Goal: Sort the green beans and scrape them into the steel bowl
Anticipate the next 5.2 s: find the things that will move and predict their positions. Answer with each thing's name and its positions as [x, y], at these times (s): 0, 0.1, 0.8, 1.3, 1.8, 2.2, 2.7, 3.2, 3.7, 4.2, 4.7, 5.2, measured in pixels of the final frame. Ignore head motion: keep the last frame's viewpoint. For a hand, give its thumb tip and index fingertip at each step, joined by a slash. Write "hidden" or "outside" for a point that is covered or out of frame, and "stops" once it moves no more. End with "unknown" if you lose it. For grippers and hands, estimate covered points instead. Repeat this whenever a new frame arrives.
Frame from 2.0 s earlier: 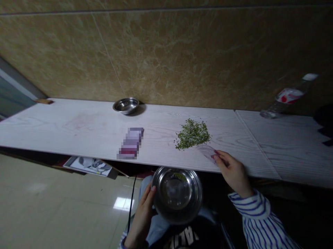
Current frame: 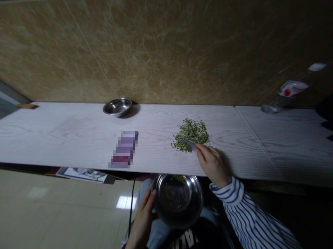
clear plastic scraper: [189, 145] [189, 146] [185, 151] [186, 153] [191, 158] [189, 159] [188, 157] [189, 157] [186, 158] [189, 153] [186, 154] [189, 152]
right hand: [198, 149]/[193, 145] [197, 150]/[192, 146] [196, 156]/[191, 151] [197, 159]/[192, 154] [202, 163]/[197, 159] [200, 163]/[196, 159] [197, 162]/[193, 157] [199, 161]/[194, 157] [196, 161]/[191, 157] [198, 158]/[193, 154] [195, 158]/[190, 154] [198, 156]/[193, 152]

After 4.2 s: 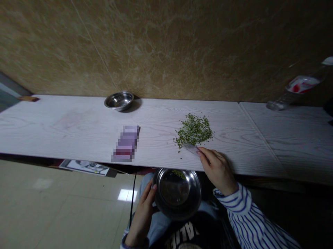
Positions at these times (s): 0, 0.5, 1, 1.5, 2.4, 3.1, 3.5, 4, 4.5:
large steel bowl: [177, 193] [176, 192] [175, 192] [173, 189] [173, 189] [172, 188] [170, 186] stops
clear plastic scraper: [191, 149] [189, 150] [192, 147] [188, 146] [191, 152] [188, 147] [186, 146] stops
left hand: [154, 184]/[154, 178] [153, 184]/[153, 177] [153, 183]/[153, 177] [150, 182]/[149, 176] [151, 181]/[150, 175] [149, 181]/[148, 174] stops
right hand: [201, 153]/[196, 149] [198, 153]/[193, 149] [201, 152]/[196, 147] [197, 150]/[193, 145] [201, 155]/[196, 151] [196, 151]/[192, 147] [195, 150]/[190, 146] stops

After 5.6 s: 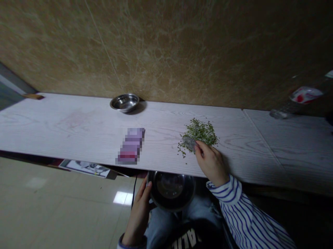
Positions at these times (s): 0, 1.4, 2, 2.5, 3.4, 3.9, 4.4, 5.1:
large steel bowl: [172, 190] [173, 190] [173, 190] [177, 189] [178, 190] stops
clear plastic scraper: [189, 142] [183, 144] [165, 141] [172, 158] [169, 148] [171, 152] [173, 147] [174, 148]
left hand: [150, 181]/[149, 173] [151, 181]/[150, 173] [151, 181]/[151, 173] [155, 181]/[153, 173] [157, 180]/[154, 172] [157, 180]/[155, 172] stops
right hand: [198, 147]/[194, 143] [192, 147]/[187, 144] [172, 137]/[168, 138] [177, 150]/[173, 153] [178, 144]/[173, 144] [179, 148]/[175, 149] [182, 145]/[177, 144] [183, 146]/[178, 145]

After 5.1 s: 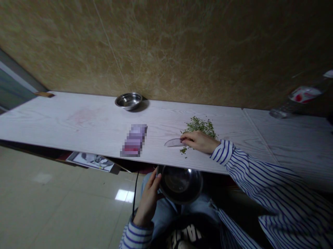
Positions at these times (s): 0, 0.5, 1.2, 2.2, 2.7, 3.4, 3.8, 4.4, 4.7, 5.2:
clear plastic scraper: [174, 143] [182, 141] [194, 144] [185, 148] [190, 149] [185, 158] [181, 145] [178, 153] [178, 159] [197, 149]
left hand: [160, 172]/[158, 166] [160, 172]/[158, 165] [162, 172]/[159, 166] [159, 173]/[156, 165] [157, 174]/[155, 166] [157, 175]/[155, 166] [154, 177]/[153, 169] [154, 179]/[154, 170] [155, 179]/[154, 171] [158, 183]/[156, 175]
right hand: [183, 141]/[178, 141] [193, 142]/[187, 139] [202, 146]/[197, 143] [195, 149]/[189, 146] [197, 150]/[193, 147] [194, 158]/[189, 154] [189, 146]/[184, 142] [186, 151]/[180, 148] [187, 157]/[180, 155] [204, 149]/[199, 145]

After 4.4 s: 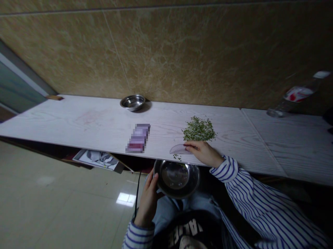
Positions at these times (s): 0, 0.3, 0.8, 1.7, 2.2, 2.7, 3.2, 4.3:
large steel bowl: [177, 178] [178, 179] [180, 181] [188, 183] [194, 184] stops
clear plastic scraper: [179, 149] [180, 155] [197, 145] [226, 141] [220, 140] [206, 134] [199, 134] [204, 143]
right hand: [187, 147]/[181, 145] [187, 153]/[181, 151] [203, 145]/[199, 142] [233, 144]/[230, 141] [228, 142]/[226, 140] [215, 135]/[211, 133] [208, 135]/[203, 134] [214, 143]/[208, 142]

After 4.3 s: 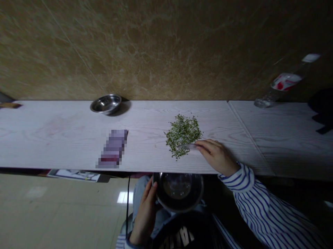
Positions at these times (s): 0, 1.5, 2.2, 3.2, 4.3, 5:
clear plastic scraper: [188, 147] [202, 155] [195, 162] [192, 161] [188, 161] [187, 157]
right hand: [198, 146]/[192, 145] [213, 157]/[208, 154] [208, 166]/[202, 163] [203, 164]/[198, 161] [200, 163]/[195, 160] [198, 160]/[193, 157]

